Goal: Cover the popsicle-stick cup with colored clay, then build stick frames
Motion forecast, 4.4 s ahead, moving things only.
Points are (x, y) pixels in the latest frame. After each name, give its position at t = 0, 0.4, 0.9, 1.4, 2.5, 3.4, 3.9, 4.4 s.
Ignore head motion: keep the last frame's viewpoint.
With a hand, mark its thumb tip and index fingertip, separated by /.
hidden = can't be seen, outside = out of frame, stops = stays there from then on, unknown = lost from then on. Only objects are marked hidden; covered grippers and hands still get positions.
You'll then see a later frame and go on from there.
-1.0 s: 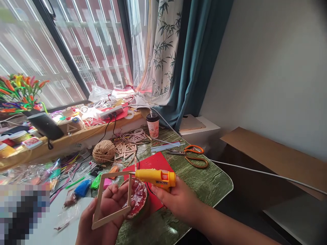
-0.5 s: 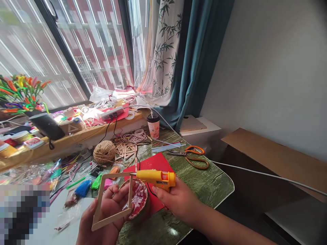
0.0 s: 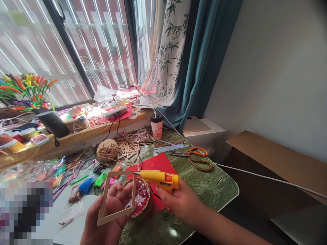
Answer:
yellow hot glue gun: (162, 180) (163, 179) (173, 166) (169, 171) (165, 173) (165, 181) (160, 183) (174, 186)
square popsicle-stick frame: (119, 197) (119, 196) (117, 194) (136, 196) (137, 195) (135, 197) stops
left hand: (106, 190)/(120, 190) (106, 191)/(120, 187) (113, 194)/(114, 184) (141, 205)/(134, 182) (139, 206)/(131, 180) (130, 217)/(119, 184) (130, 217)/(122, 186) (137, 217)/(143, 206)
right hand: (151, 188)/(146, 185) (152, 188)/(143, 179) (162, 173)/(160, 167) (161, 177)/(163, 177) (157, 181)/(159, 179) (156, 189)/(153, 183) (152, 194)/(148, 186) (167, 194)/(165, 194)

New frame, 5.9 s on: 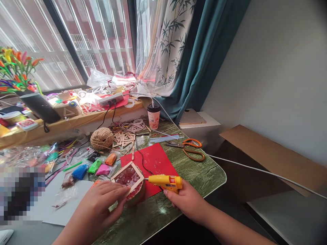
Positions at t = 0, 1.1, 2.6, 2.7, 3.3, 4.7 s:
yellow hot glue gun: (167, 182) (167, 184) (157, 170) (157, 170) (155, 168) (160, 204)
left hand: (122, 195)/(133, 191) (122, 195)/(133, 191) (127, 198)/(135, 195) (128, 198)/(135, 195) (131, 191)/(132, 170) (114, 207)/(119, 206)
right hand: (160, 191)/(159, 189) (162, 196)/(162, 194) (146, 184)/(149, 175) (145, 185)/(148, 175) (143, 181)/(146, 173) (155, 214)/(156, 214)

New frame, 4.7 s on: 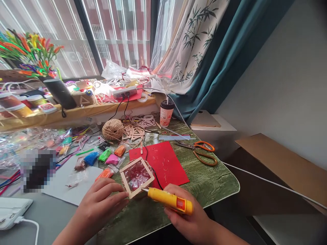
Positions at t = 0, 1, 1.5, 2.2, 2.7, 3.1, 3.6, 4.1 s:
yellow hot glue gun: (169, 201) (162, 209) (163, 209) (162, 207) stops
right hand: (164, 209)/(164, 209) (161, 216)/(162, 216) (161, 217)/(162, 217) (159, 215)/(163, 217) (159, 213)/(164, 216) (160, 215)/(164, 217) (160, 216)/(166, 217) (160, 213)/(167, 216)

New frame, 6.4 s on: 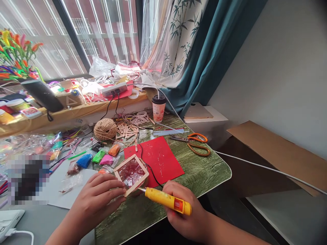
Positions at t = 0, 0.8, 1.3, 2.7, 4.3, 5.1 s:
yellow hot glue gun: (168, 201) (164, 179) (154, 153) (161, 168) (163, 173) (166, 184)
square popsicle-stick frame: (131, 175) (130, 175) (133, 174) (123, 174) (120, 185) (122, 176)
round clay-covered popsicle-stick cup: (133, 178) (133, 178) (131, 178) (124, 179) (122, 189) (125, 181)
left hand: (122, 194)/(127, 192) (103, 190)/(105, 194) (136, 201)/(116, 182) (99, 181)/(101, 179) (91, 161)/(102, 158) (130, 187)/(131, 183)
right hand: (167, 207)/(169, 209) (160, 190)/(156, 177) (148, 156)/(146, 155) (155, 170)/(152, 168) (159, 177)/(152, 175) (160, 190)/(155, 194)

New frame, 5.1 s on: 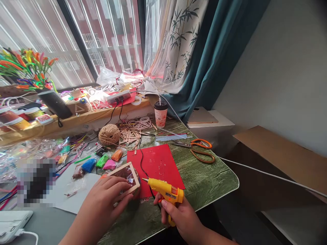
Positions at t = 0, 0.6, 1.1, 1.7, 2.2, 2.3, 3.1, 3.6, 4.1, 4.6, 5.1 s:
yellow hot glue gun: (167, 191) (165, 195) (165, 194) (163, 195) (161, 197) (161, 197) (161, 197) (162, 196) (163, 194) (163, 191) (165, 188)
right hand: (160, 197)/(155, 201) (157, 204)/(156, 206) (157, 203)/(157, 204) (156, 208)/(152, 201) (155, 210)/(148, 202) (155, 210)/(147, 201) (154, 208)/(146, 202) (156, 205)/(145, 197) (155, 203)/(147, 198) (155, 200)/(147, 192) (156, 197)/(155, 198)

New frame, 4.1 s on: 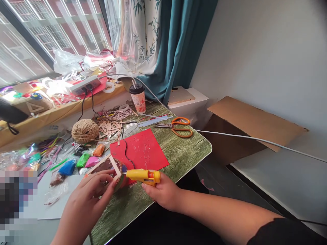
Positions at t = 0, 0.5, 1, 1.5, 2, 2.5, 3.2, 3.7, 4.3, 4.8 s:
yellow hot glue gun: (145, 177) (145, 174) (147, 171) (150, 169) (159, 144) (156, 133) (147, 138) stops
left hand: (116, 183)/(113, 181) (115, 184)/(112, 182) (116, 182)/(114, 181) (115, 182)/(114, 181) (83, 185)/(84, 179) (77, 182)/(81, 179) (92, 188)/(92, 175) (87, 189)/(88, 180) (94, 193)/(90, 177) (99, 193)/(92, 176)
right hand: (139, 186)/(132, 184) (139, 184)/(131, 180) (140, 181)/(140, 182) (142, 177)/(145, 181) (153, 149)/(154, 149) (152, 137)/(158, 138) (116, 176)/(107, 162) (116, 176)/(106, 160) (115, 179)/(105, 163) (117, 180)/(103, 166)

